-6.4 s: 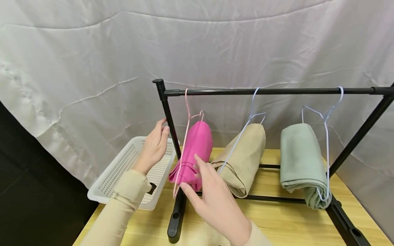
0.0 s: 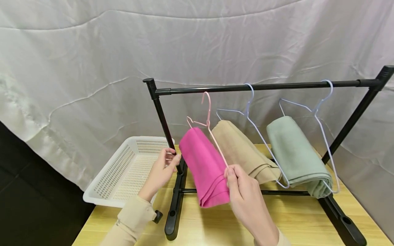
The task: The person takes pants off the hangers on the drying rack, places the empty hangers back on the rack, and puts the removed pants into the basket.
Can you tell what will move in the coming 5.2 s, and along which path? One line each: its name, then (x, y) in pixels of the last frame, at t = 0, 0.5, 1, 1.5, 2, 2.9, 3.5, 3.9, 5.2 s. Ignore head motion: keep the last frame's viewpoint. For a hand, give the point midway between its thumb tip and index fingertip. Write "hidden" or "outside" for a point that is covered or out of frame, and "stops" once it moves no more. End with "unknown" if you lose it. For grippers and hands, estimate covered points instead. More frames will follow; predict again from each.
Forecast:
pink folded pants: (205, 167) (206, 177) (203, 187) (203, 188) (199, 191) (195, 194) (197, 193) (198, 189) (196, 179)
pink wire hanger: (209, 131) (209, 139) (208, 146) (207, 148) (205, 150) (205, 153) (212, 152) (215, 151) (219, 150)
left hand: (180, 153) (191, 167) (195, 174) (194, 177) (189, 178) (185, 176) (188, 168) (192, 163) (195, 154)
right hand: (228, 175) (231, 187) (234, 198) (234, 202) (232, 203) (233, 204) (238, 204) (239, 203) (231, 199)

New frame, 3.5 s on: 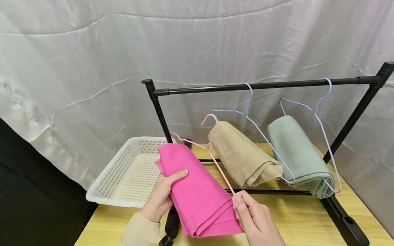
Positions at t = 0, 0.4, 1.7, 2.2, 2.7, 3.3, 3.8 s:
pink folded pants: (196, 192) (197, 188) (194, 179) (191, 178) (190, 177) (187, 173) (185, 173)
pink wire hanger: (209, 152) (213, 150) (217, 149) (212, 150) (213, 151) (217, 152) (218, 153)
left hand: (187, 168) (191, 162) (194, 154) (192, 153) (191, 153) (186, 148) (183, 149)
right hand: (236, 203) (236, 202) (228, 198) (224, 195) stops

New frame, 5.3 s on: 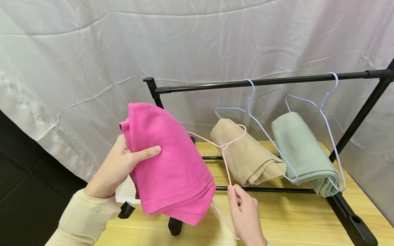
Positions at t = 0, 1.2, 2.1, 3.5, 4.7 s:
pink folded pants: (168, 165) (118, 175) (104, 163) hidden (139, 163)
pink wire hanger: (222, 154) (213, 162) stops
left hand: (161, 142) (127, 149) (106, 139) (126, 136) (131, 156)

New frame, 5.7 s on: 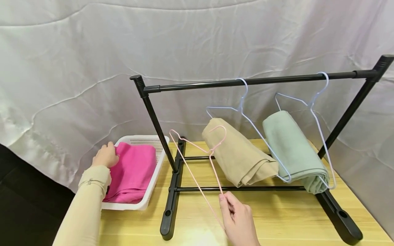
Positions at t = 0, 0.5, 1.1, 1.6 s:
pink wire hanger: (206, 165) (206, 165) (207, 159) (206, 155)
left hand: (115, 152) (131, 134) (148, 108) (154, 109)
right hand: (221, 202) (219, 200) (221, 197) (220, 192)

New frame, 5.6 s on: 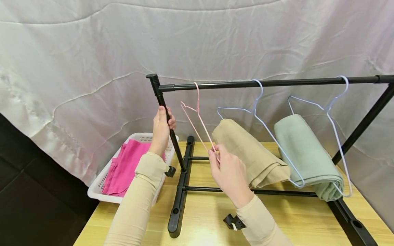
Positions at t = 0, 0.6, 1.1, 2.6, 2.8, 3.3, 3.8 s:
pink wire hanger: (198, 122) (200, 123) (200, 130) stops
right hand: (212, 152) (214, 155) (218, 157) (259, 147) (267, 145) (279, 140) (272, 146)

